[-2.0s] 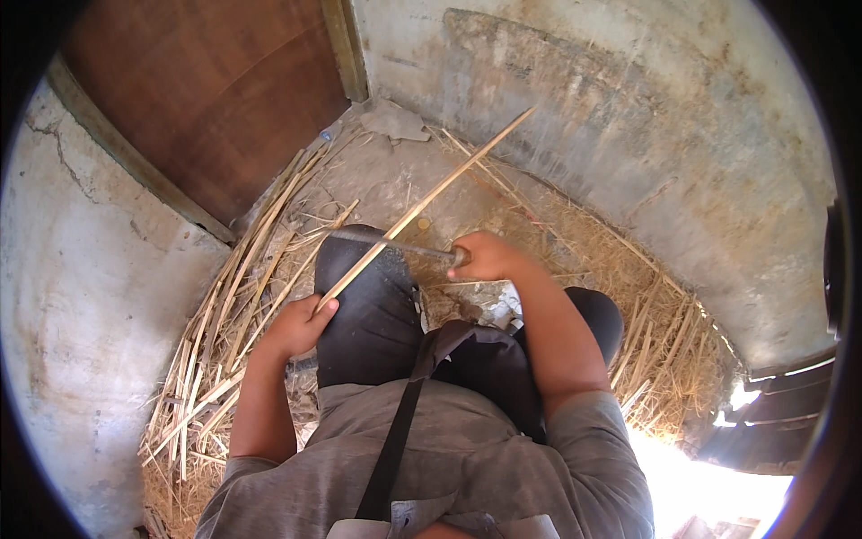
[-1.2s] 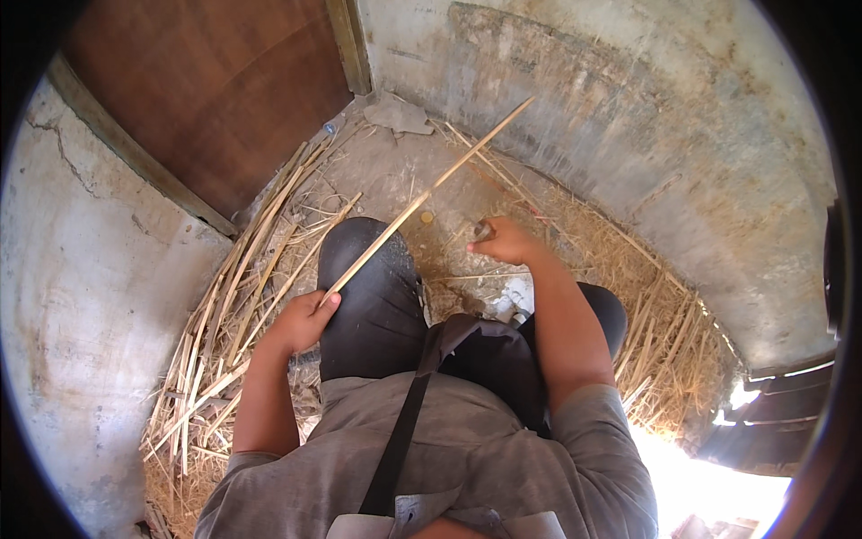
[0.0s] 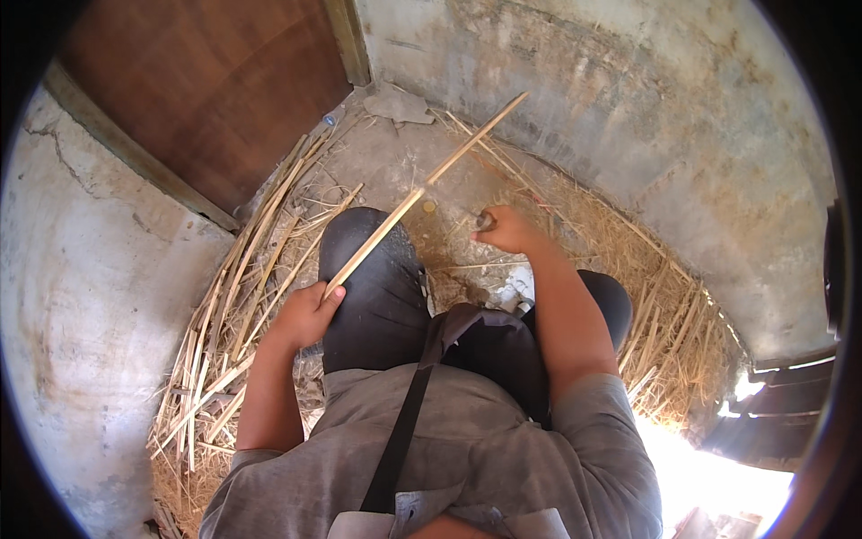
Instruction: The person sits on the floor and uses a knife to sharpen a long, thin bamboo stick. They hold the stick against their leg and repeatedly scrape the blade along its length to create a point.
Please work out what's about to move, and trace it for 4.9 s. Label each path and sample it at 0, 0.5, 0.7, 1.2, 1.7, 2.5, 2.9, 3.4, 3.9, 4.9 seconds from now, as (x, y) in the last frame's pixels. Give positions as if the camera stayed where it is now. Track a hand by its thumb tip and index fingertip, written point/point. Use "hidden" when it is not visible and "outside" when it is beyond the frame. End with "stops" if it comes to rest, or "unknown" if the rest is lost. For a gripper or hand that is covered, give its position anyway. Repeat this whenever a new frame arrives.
long-bladed knife: (448, 201) (415, 233) (468, 181) (440, 207) (404, 237) (454, 196) (408, 235) (454, 196) (493, 176) (402, 228)
right hand: (472, 243)/(481, 228) (461, 257)/(467, 238) (478, 233)/(488, 224) (467, 248)/(471, 229) (453, 264)/(459, 243) (467, 241)/(479, 231) (457, 261)/(464, 240) (470, 234)/(486, 227) (486, 219)/(501, 221) (455, 262)/(461, 241)

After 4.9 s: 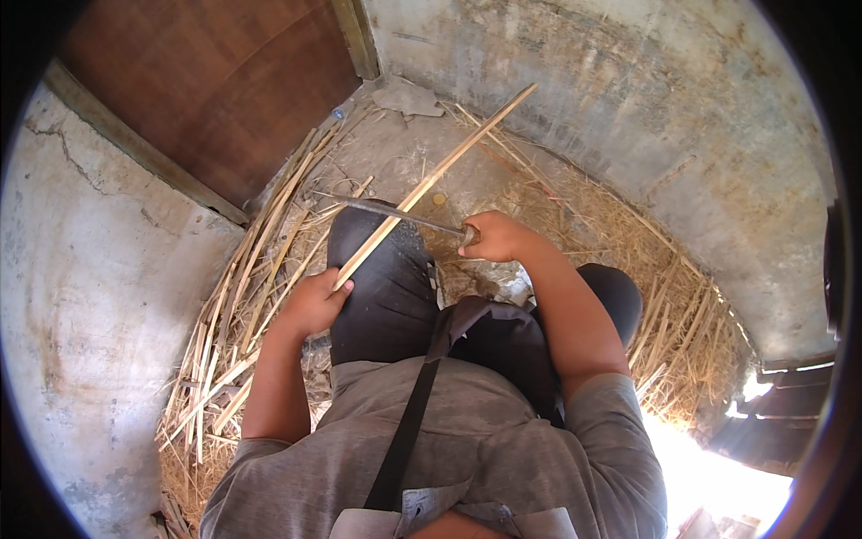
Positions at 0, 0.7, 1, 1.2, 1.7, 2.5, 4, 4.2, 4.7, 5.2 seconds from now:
long-bladed knife: (411, 218) (418, 216) (480, 172) (452, 191) (466, 180) (462, 183) (434, 204) (480, 175) (446, 192) (439, 200)
right hand: (464, 252)/(471, 232) (467, 248)/(473, 228) (487, 218)/(501, 213) (476, 234)/(486, 218) (481, 222)/(494, 210) (480, 226)/(493, 210) (470, 238)/(479, 218) (490, 218)/(502, 208) (477, 228)/(489, 212) (470, 239)/(479, 220)

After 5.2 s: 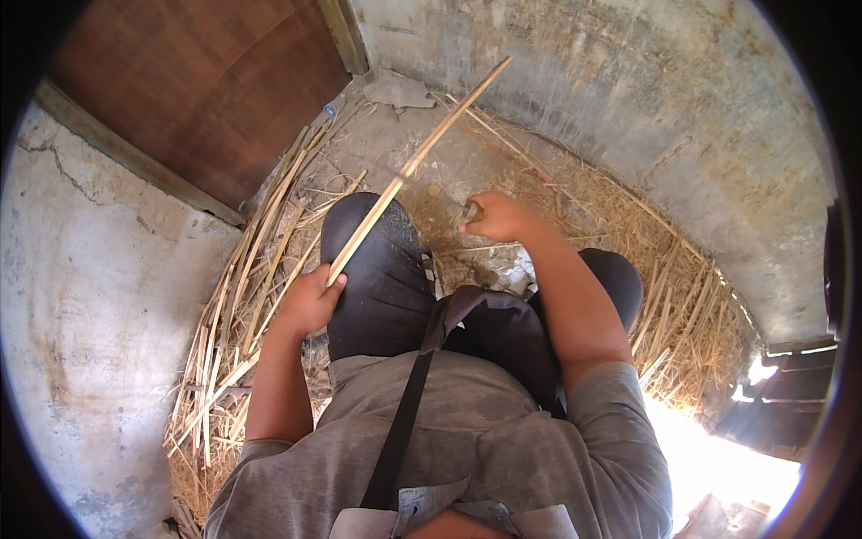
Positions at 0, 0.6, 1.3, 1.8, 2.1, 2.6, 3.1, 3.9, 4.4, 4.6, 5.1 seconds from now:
long-bladed knife: (431, 191) (462, 162) (468, 160) (427, 191) (470, 163) (479, 159) (445, 180) (457, 168) (418, 207) (447, 179) (435, 192)
right hand: (463, 229)/(472, 209) (476, 208)/(492, 198) (479, 206)/(494, 193) (466, 228)/(474, 208) (480, 207)/(494, 198) (482, 205)/(498, 193) (472, 222)/(482, 206) (478, 210)/(491, 189) (463, 243)/(470, 224) (475, 221)/(488, 206) (471, 234)/(478, 213)

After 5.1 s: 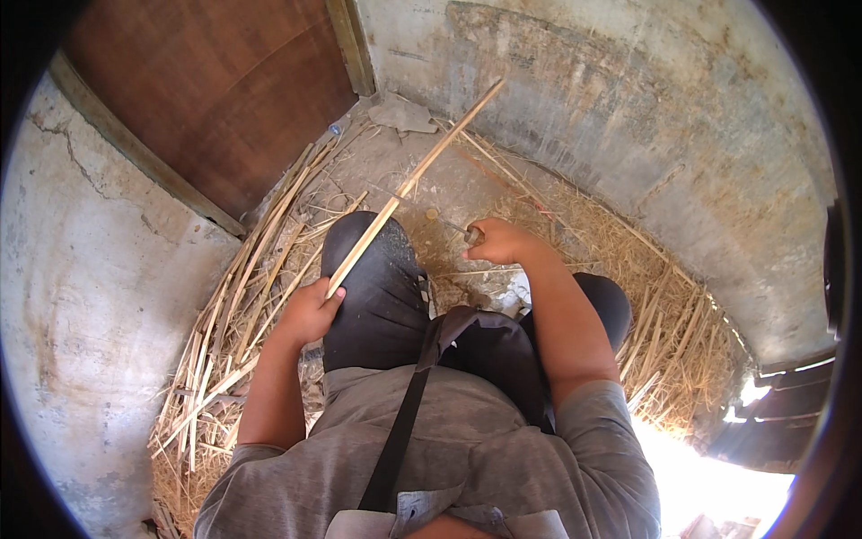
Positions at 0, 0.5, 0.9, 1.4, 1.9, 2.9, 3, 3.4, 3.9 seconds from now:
long-bladed knife: (434, 214) (476, 184) (470, 192) (430, 211) (477, 187) (429, 216) (463, 193) (427, 223) (483, 187)
right hand: (467, 256)/(474, 236) (480, 232)/(496, 226) (480, 231)/(492, 210) (464, 255)/(474, 239) (479, 232)/(493, 222) (463, 252)/(471, 231) (476, 233)/(489, 216) (459, 258)/(467, 237) (486, 229)/(502, 216)

